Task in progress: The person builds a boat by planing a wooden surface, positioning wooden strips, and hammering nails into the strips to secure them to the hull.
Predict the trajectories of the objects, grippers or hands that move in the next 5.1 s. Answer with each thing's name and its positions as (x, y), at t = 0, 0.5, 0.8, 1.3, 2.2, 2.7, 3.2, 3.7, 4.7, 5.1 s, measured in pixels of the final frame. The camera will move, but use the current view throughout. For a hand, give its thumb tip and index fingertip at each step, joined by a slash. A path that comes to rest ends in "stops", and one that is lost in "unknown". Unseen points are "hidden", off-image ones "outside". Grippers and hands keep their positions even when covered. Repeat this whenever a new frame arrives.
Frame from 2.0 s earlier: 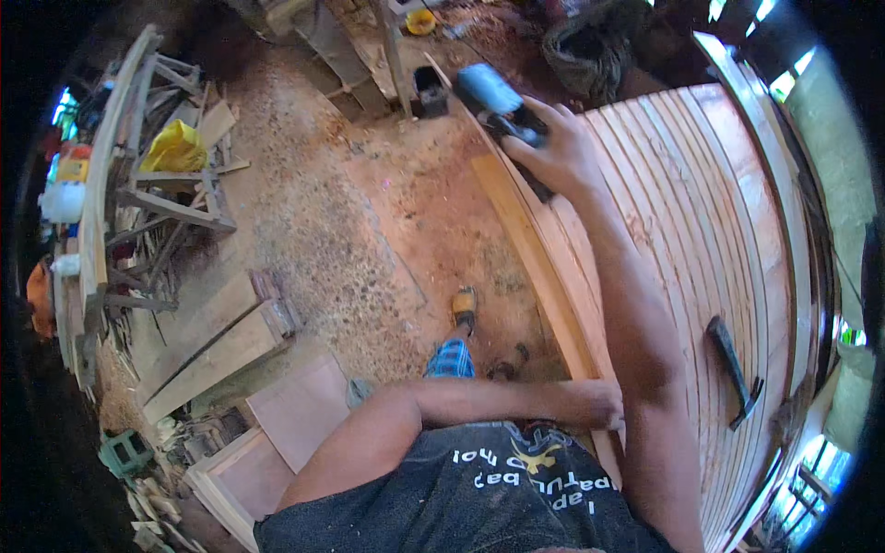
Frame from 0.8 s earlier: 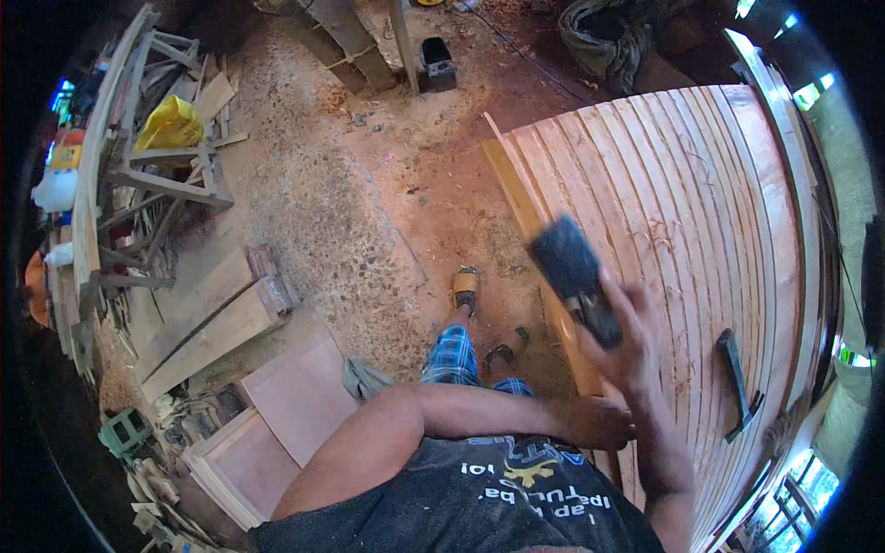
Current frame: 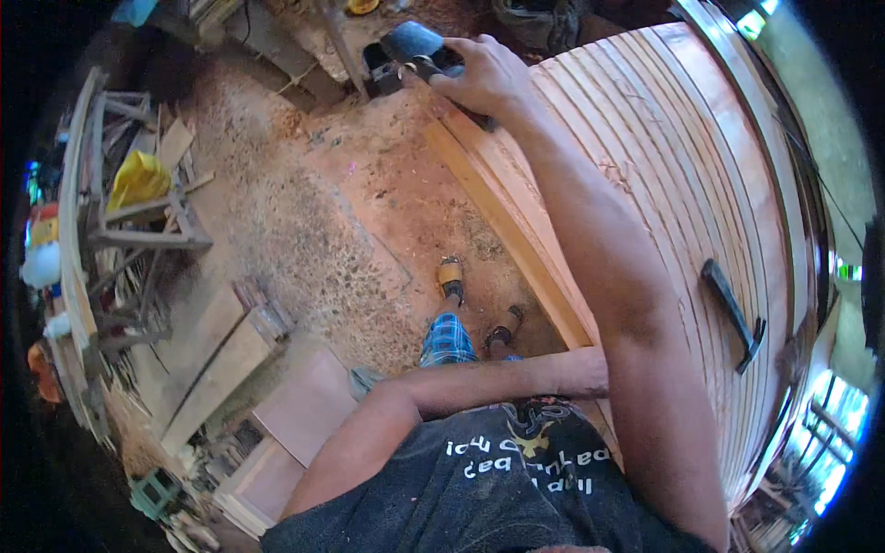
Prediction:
black hand plane: (434, 66) (666, 252) (676, 257) stops
long thin wooden strip: (597, 348) (630, 416) (638, 394) (652, 401) (649, 395) (632, 380) (644, 398) (645, 396) (649, 384) (645, 385)
left hand: (608, 385)/(601, 383) (602, 379)/(610, 372) (591, 310)/(599, 300) (615, 305)/(624, 291) (585, 249)/(588, 238) (585, 287)/(588, 280) (594, 274)/(592, 267) (597, 272)/(604, 265) (617, 300)/(632, 300) (606, 302)/(616, 296)
right hand: (439, 81)/(451, 41) (681, 314)/(697, 288) (657, 430)/(666, 416) (662, 446)/(664, 441) (653, 415)/(658, 415) (622, 362)/(625, 359) (660, 431)/(665, 435) (657, 426)/(664, 431) (656, 433)/(673, 445) (656, 437)/(674, 442)

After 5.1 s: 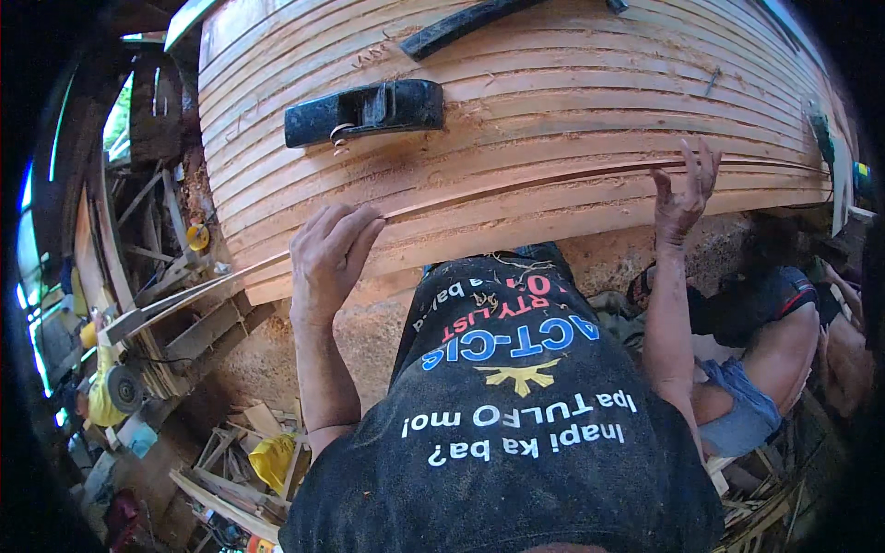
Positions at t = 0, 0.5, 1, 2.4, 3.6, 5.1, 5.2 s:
long thin wooden strip: (532, 174) (534, 185) (542, 179) (523, 165) (539, 160) (598, 156) (598, 152)
left hand: (378, 222)/(372, 213) (372, 244)/(387, 224) (379, 229)/(374, 218) (392, 198)/(391, 189) (452, 193)/(451, 181) (511, 171)/(508, 163) (515, 165)/(510, 156)
right hand: (653, 162)/(681, 139) (660, 166)/(690, 145) (658, 163)/(686, 146) (639, 152)/(646, 140) (543, 99)/(561, 59) (695, 154)/(695, 141) (697, 147)/(698, 138)

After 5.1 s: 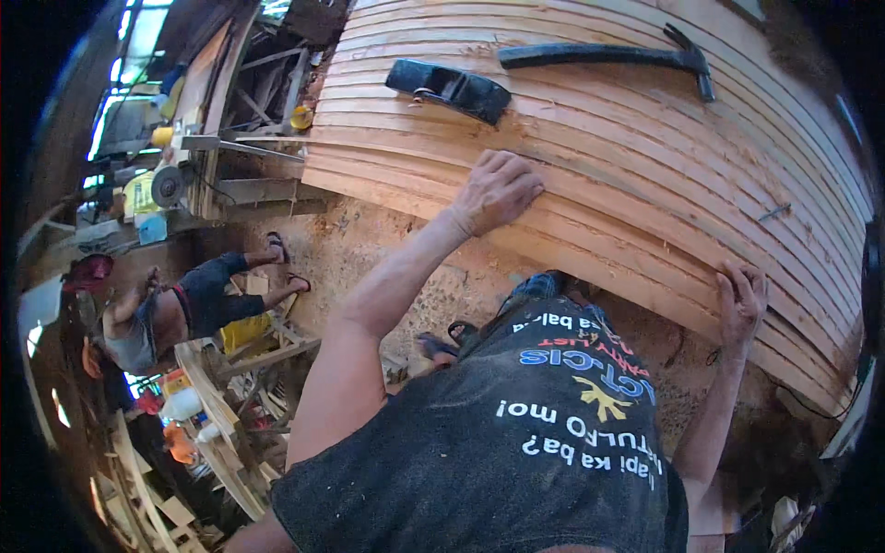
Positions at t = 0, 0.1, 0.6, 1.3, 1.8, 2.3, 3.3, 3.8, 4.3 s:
black hand plane: (448, 90) (448, 90) (448, 90) (448, 90) (448, 90) (448, 90) (448, 90) (448, 90) (432, 77)
long thin wooden strip: (622, 220) (625, 217) (624, 224) (679, 242) (702, 269) (708, 278) (682, 284) (661, 279) (711, 282)
left hand: (537, 189)/(537, 180) (542, 185)/(541, 175) (519, 191)/(510, 186) (607, 201)/(614, 204) (654, 217)/(662, 226) (626, 229)/(636, 223) (615, 223)/(614, 227) (481, 158)/(476, 154) (442, 66)/(416, 70)
right hand: (723, 278)/(730, 265) (730, 273)/(736, 266) (723, 268)/(721, 265) (751, 291)/(743, 289) (774, 324)/(773, 338) (781, 346)/(781, 332) (768, 345)/(768, 336) (736, 316)/(737, 311) (711, 304)/(713, 300)

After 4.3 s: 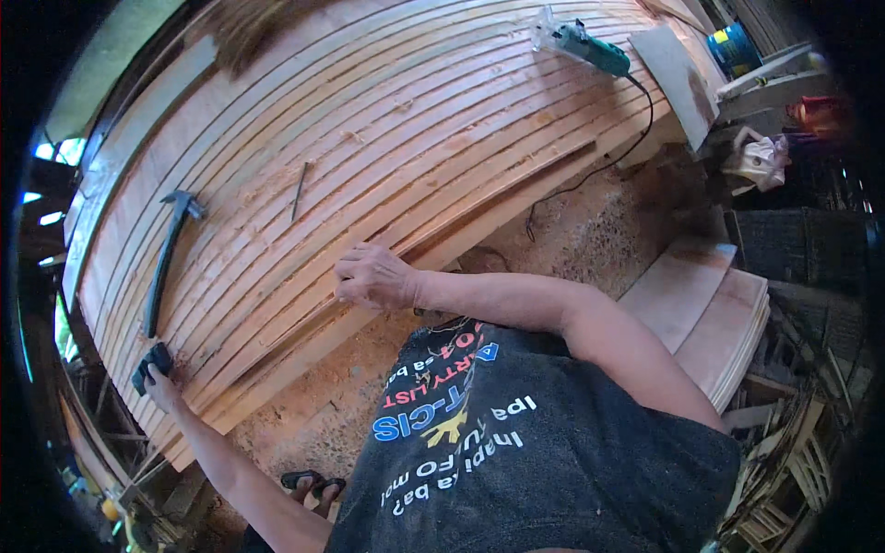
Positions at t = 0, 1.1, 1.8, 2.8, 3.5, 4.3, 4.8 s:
black hand plane: (152, 368) (542, 139) (661, 90) (583, 119) (585, 169) (562, 161) (554, 106)
long thin wooden strip: (339, 281) (441, 252) (330, 283) (318, 309) (329, 288) (323, 303) (328, 310)
left hand: (148, 356)/(147, 366) (494, 207)/(500, 169) (305, 290)/(280, 332) (286, 320)/(281, 336) (290, 316)/(269, 342) (284, 320)/(262, 334) (275, 347)/(272, 353)
right hand: (353, 293)/(348, 291) (510, 194)/(495, 110) (698, 119)/(637, 67) (597, 136)/(570, 98) (593, 165)/(566, 140) (582, 151)/(550, 127) (578, 115)/(546, 75)

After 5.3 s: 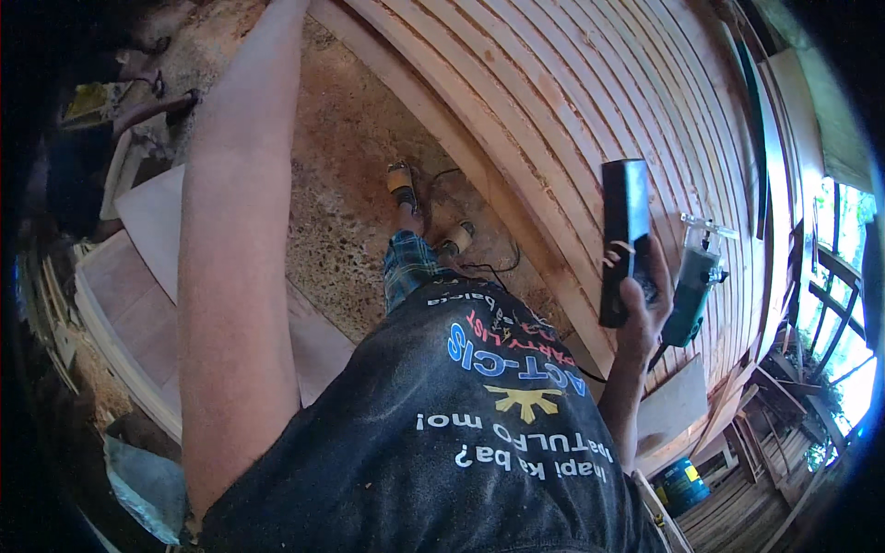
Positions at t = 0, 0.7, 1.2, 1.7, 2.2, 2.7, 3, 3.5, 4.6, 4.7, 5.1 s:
black hand plane: (626, 242) (653, 280) (589, 243) (517, 208) (543, 251) (434, 70) (515, 202) (441, 76) outside (399, 58) outside
long thin wooden strip: (340, 17) (324, 8) (350, 24) (363, 34) (352, 22) (362, 12) (352, 10) (365, 8) (432, 70) (461, 125) (454, 92)
left hand: outside outside outside outside outside outside outside (404, 52)/(394, 58) (548, 244)/(555, 241) (552, 254)/(556, 247) (554, 238)/(554, 236)
right hand: (624, 280)/(654, 239) (653, 333)/(673, 279) (580, 292)/(632, 248) (526, 251)/(550, 191) (549, 283)/(573, 233) (465, 125)/(475, 62) (524, 234)/(544, 173) (435, 104)/(452, 42) (371, 25)/outside (425, 87)/(427, 28) outside

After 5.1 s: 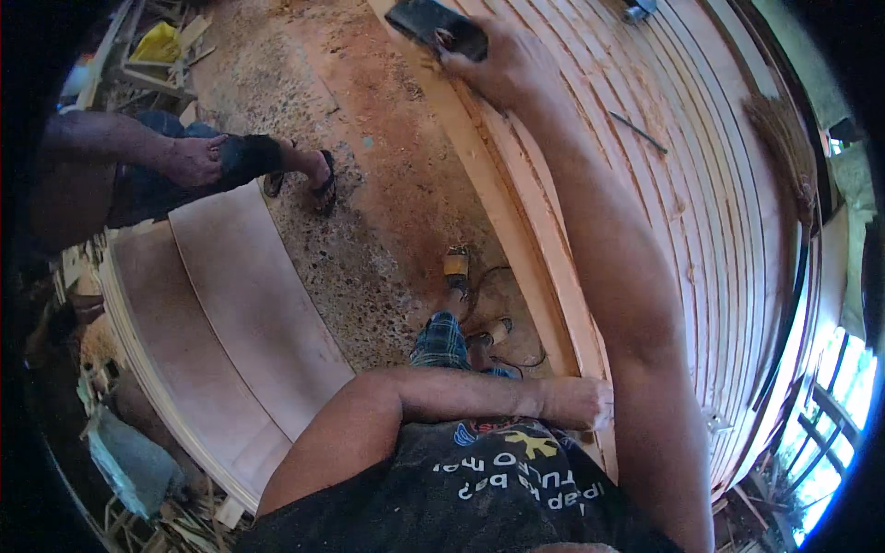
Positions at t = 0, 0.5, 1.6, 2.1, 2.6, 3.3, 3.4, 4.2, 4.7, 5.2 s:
black hand plane: (440, 30) (676, 181) (445, 56) (507, 132) (431, 35) outside (591, 27) (441, 34) outside outside
long thin wooden strip: (559, 276) (574, 287) (555, 227) (563, 258) (557, 242) (554, 202) (539, 168) (509, 158) (501, 142) (513, 149)
left hand: (595, 419)/(595, 415) (595, 408)/(608, 400) (582, 308)/(600, 308) (611, 321)/(626, 328) (613, 326)/(633, 331) (564, 278)/(564, 272) (539, 237)/(550, 233) (543, 200)/(553, 214) (571, 208)/(579, 222) (549, 222)/(550, 231)
right hand: (460, 71)/(477, 32) (722, 205)/(670, 154) (462, 89)/(460, 35) (507, 172)/(511, 115) (443, 68)/(440, 22) outside (598, 31)/(613, 15) (451, 67)/(453, 16) outside outside

